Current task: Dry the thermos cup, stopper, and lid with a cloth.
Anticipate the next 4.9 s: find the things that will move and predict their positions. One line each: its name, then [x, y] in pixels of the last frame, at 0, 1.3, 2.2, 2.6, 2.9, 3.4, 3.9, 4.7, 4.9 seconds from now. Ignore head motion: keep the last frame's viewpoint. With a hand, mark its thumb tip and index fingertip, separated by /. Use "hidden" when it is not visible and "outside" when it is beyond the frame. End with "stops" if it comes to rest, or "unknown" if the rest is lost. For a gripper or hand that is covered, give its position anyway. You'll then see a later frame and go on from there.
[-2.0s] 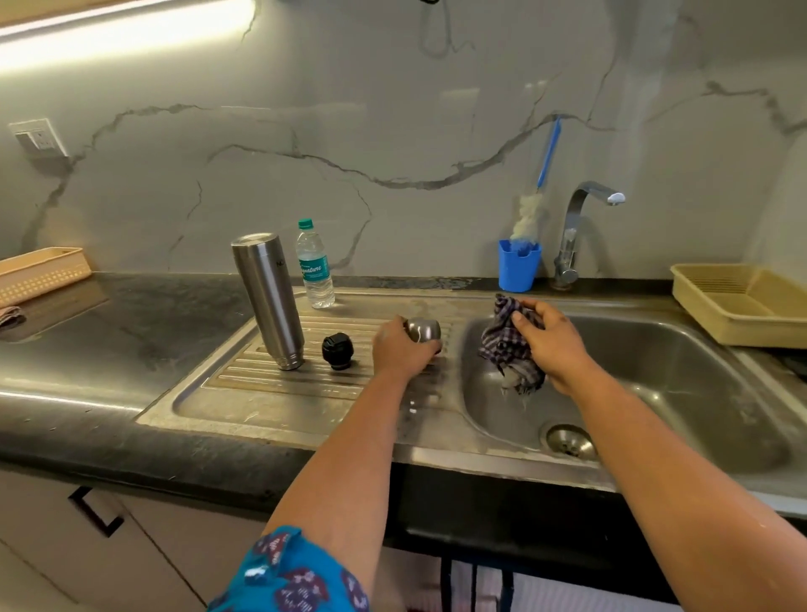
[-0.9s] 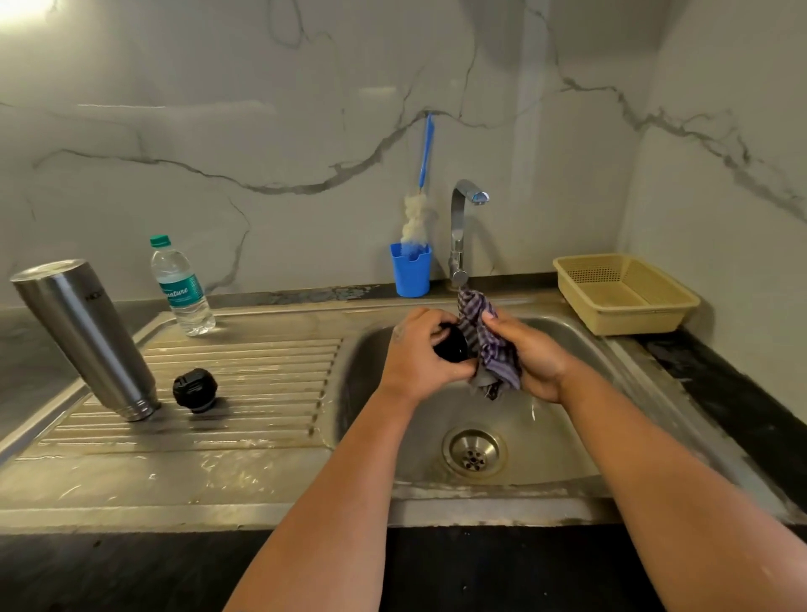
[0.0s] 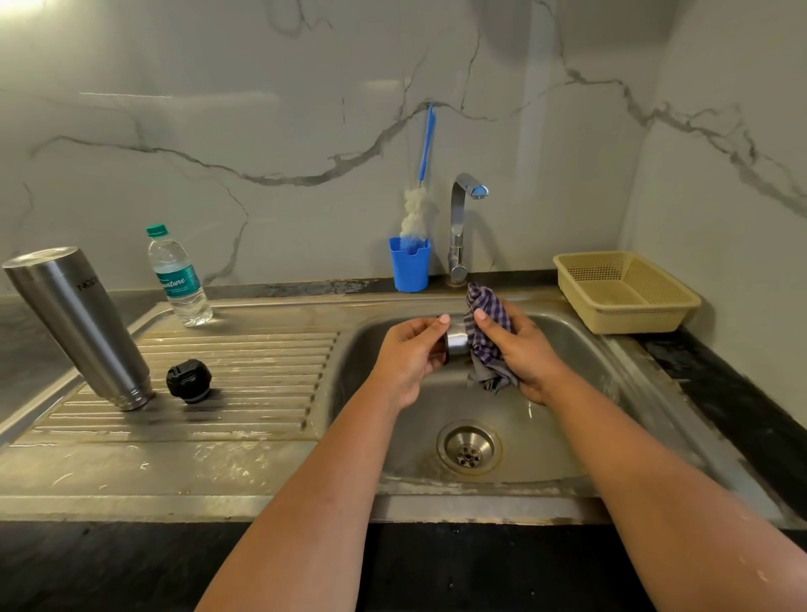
small steel thermos lid cup: [456, 339] [438, 346] [439, 351] [458, 343] [472, 337] [447, 331] [460, 342] [463, 347] [464, 349]
purple checkered cloth: [488, 336] [460, 357] [469, 351] [466, 349] [505, 342] [471, 351] [485, 354] [460, 364] [496, 364]
left hand: [445, 319]/[451, 324] [439, 329]/[447, 330] [444, 325]/[458, 327] [445, 331]/[457, 330] [461, 336]/[470, 343] [449, 331]/[459, 335] [458, 341]/[463, 352] [445, 333]/[459, 331] [462, 347]/[471, 352]
right hand: [474, 313]/[477, 300] [451, 331]/[443, 320] [455, 358]/[454, 313] [454, 354]/[456, 312] [484, 313]/[467, 326] [457, 323]/[467, 312] [467, 327]/[457, 336] [457, 322]/[446, 313] [486, 320]/[468, 337]

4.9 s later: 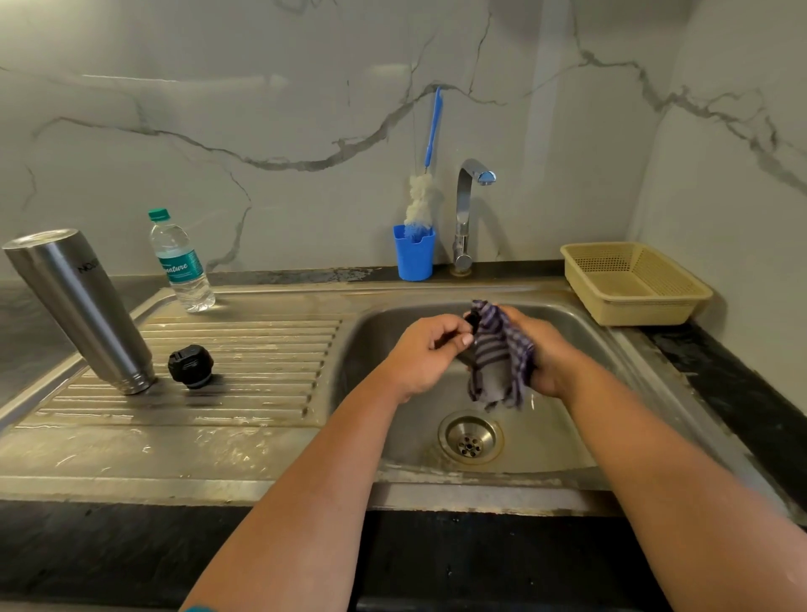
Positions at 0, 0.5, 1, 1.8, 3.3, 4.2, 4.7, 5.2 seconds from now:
small steel thermos lid cup: [468, 338] [451, 318] [443, 312] [438, 315] [438, 315] [448, 316] [444, 309] [430, 333]
purple checkered cloth: [499, 355] [476, 341] [461, 346] [480, 331] [473, 322] [486, 332] [476, 326] [448, 336]
left hand: [466, 336]/[474, 341] [452, 326]/[461, 325] [443, 316]/[453, 316] [444, 310]/[431, 297] [445, 315]/[444, 311] [442, 321]/[451, 311] [435, 318]/[441, 305] [437, 306]/[440, 332]
right hand: [490, 310]/[472, 327] [461, 318]/[476, 289] [456, 314]/[459, 300] [459, 339]/[469, 298] [461, 325]/[479, 303] [468, 310]/[464, 317] [466, 310]/[467, 312] [454, 345]/[452, 326]

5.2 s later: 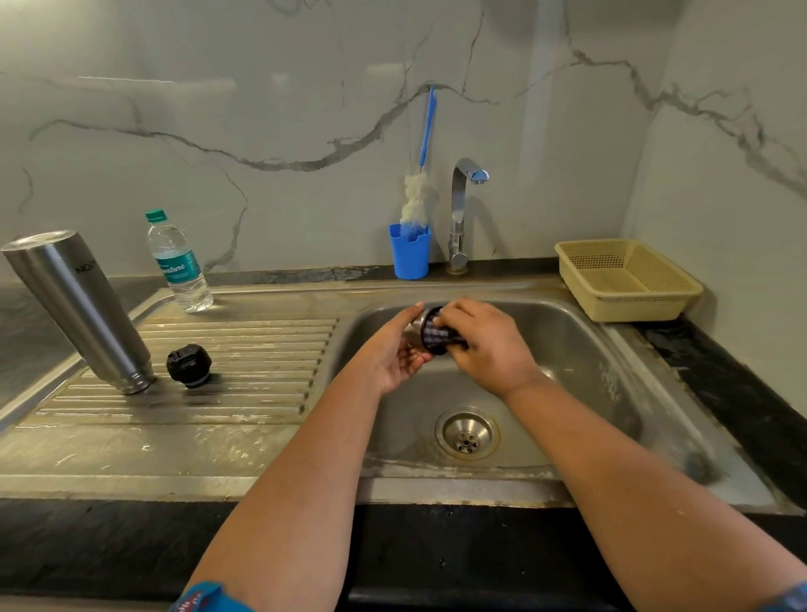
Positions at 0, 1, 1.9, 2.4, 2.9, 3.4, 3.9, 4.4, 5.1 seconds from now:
small steel thermos lid cup: [425, 331] [443, 320] [434, 335] [418, 352] [430, 330] [397, 317] [260, 359] [258, 363] [255, 368]
purple checkered cloth: [443, 333] [474, 330] [463, 332] [448, 344] [459, 331] [445, 333] [303, 356] [312, 344] [432, 367]
left hand: [431, 304]/[435, 330] [434, 300]/[439, 308] [431, 318]/[433, 328] [434, 312]/[431, 324] [430, 313]/[428, 322] [396, 307]/[379, 312] [269, 377]/[241, 344] [285, 325]/[260, 318] [427, 285]/[405, 286]
right hand: [448, 342]/[446, 323] [456, 330]/[468, 318] [450, 342]/[462, 325] [433, 356]/[445, 337] [445, 336]/[456, 317] [451, 339]/[454, 315] [319, 339]/[340, 330] [336, 329]/[356, 319] [436, 353]/[442, 312]

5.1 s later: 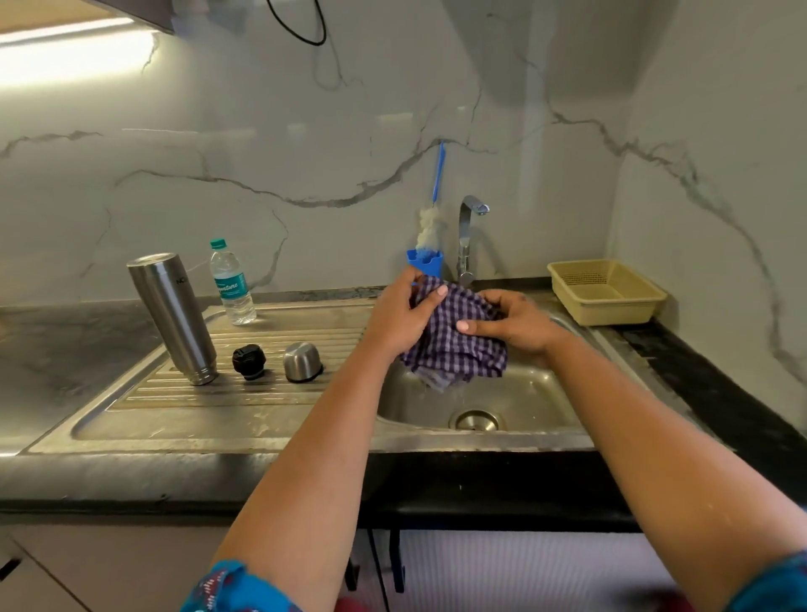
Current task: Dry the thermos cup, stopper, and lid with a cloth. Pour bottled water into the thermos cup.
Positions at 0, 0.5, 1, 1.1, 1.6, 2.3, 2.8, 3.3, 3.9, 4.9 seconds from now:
purple checkered cloth: [454, 333] [490, 323] [564, 316] [581, 309] [605, 248] [600, 286] [587, 291] stops
steel thermos flask: [173, 318] [173, 318] [173, 318] [173, 318] [173, 318] [173, 318] [173, 318] [173, 318] [177, 313] [323, 346]
left hand: [446, 286]/[429, 287] [467, 275]/[458, 279] [552, 317]/[539, 310] [565, 317]/[548, 297] [581, 254]/[567, 238] [555, 277]/[548, 265] [395, 339]/[379, 317] [151, 343]/[148, 328] [111, 299]/[142, 312] [316, 391]/[298, 347]
right hand: [454, 333]/[457, 308] [515, 327]/[506, 317] [570, 314]/[565, 310] [586, 308]/[580, 299] [628, 247]/[622, 228] [601, 263]/[584, 262] [415, 329]/[414, 329] [224, 324]/[224, 315] [183, 276]/[187, 301] [327, 407]/[337, 342]

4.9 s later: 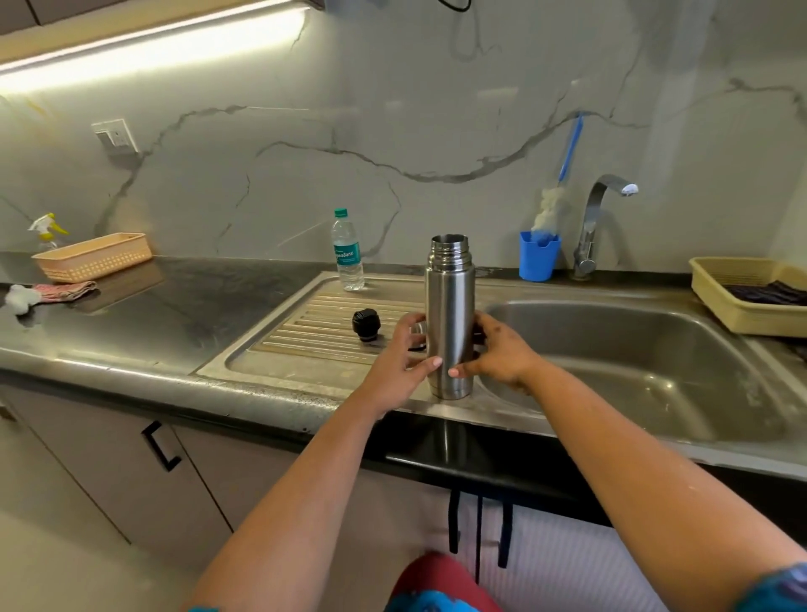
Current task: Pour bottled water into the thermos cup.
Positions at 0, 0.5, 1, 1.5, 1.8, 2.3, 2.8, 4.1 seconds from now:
clear plastic water bottle with teal label: [347, 252] [347, 252] [347, 252] [347, 252] [347, 252] [341, 260] [264, 302] [543, 400]
teal bottle cap: [340, 213] [340, 213] [340, 213] [340, 213] [340, 213] [325, 222] [248, 230] [559, 310]
left hand: [443, 359]/[430, 315] [342, 348]/[341, 342] [283, 324]/[286, 321] [327, 234]/[325, 210] [337, 224]/[339, 195] [330, 226]/[327, 217] [267, 229]/[257, 224] [558, 308]/[541, 275]
right hand: [450, 377]/[459, 316] [391, 315]/[395, 312] [334, 373]/[332, 351] [334, 374]/[329, 350] [333, 372]/[327, 346] [335, 373]/[329, 346] [338, 377]/[346, 365] [526, 428]/[544, 371]

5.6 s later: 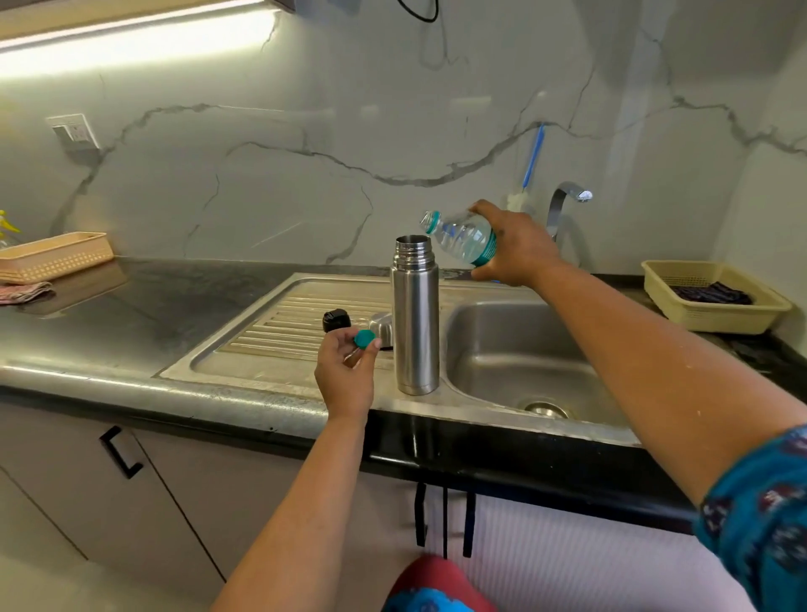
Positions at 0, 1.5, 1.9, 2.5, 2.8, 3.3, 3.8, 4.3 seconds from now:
clear plastic water bottle with teal label: [474, 240] [484, 232] [488, 229] [490, 224] stops
teal bottle cap: [364, 338] [336, 373] stops
left hand: [376, 344]/[359, 336] [442, 354]/[397, 320] [435, 360]/[397, 323] [433, 355]/[397, 321] [431, 353]/[394, 318] stops
right hand: [469, 278]/[469, 218] [482, 266]/[472, 208] [490, 259]/[475, 203] [493, 254]/[478, 196] stops

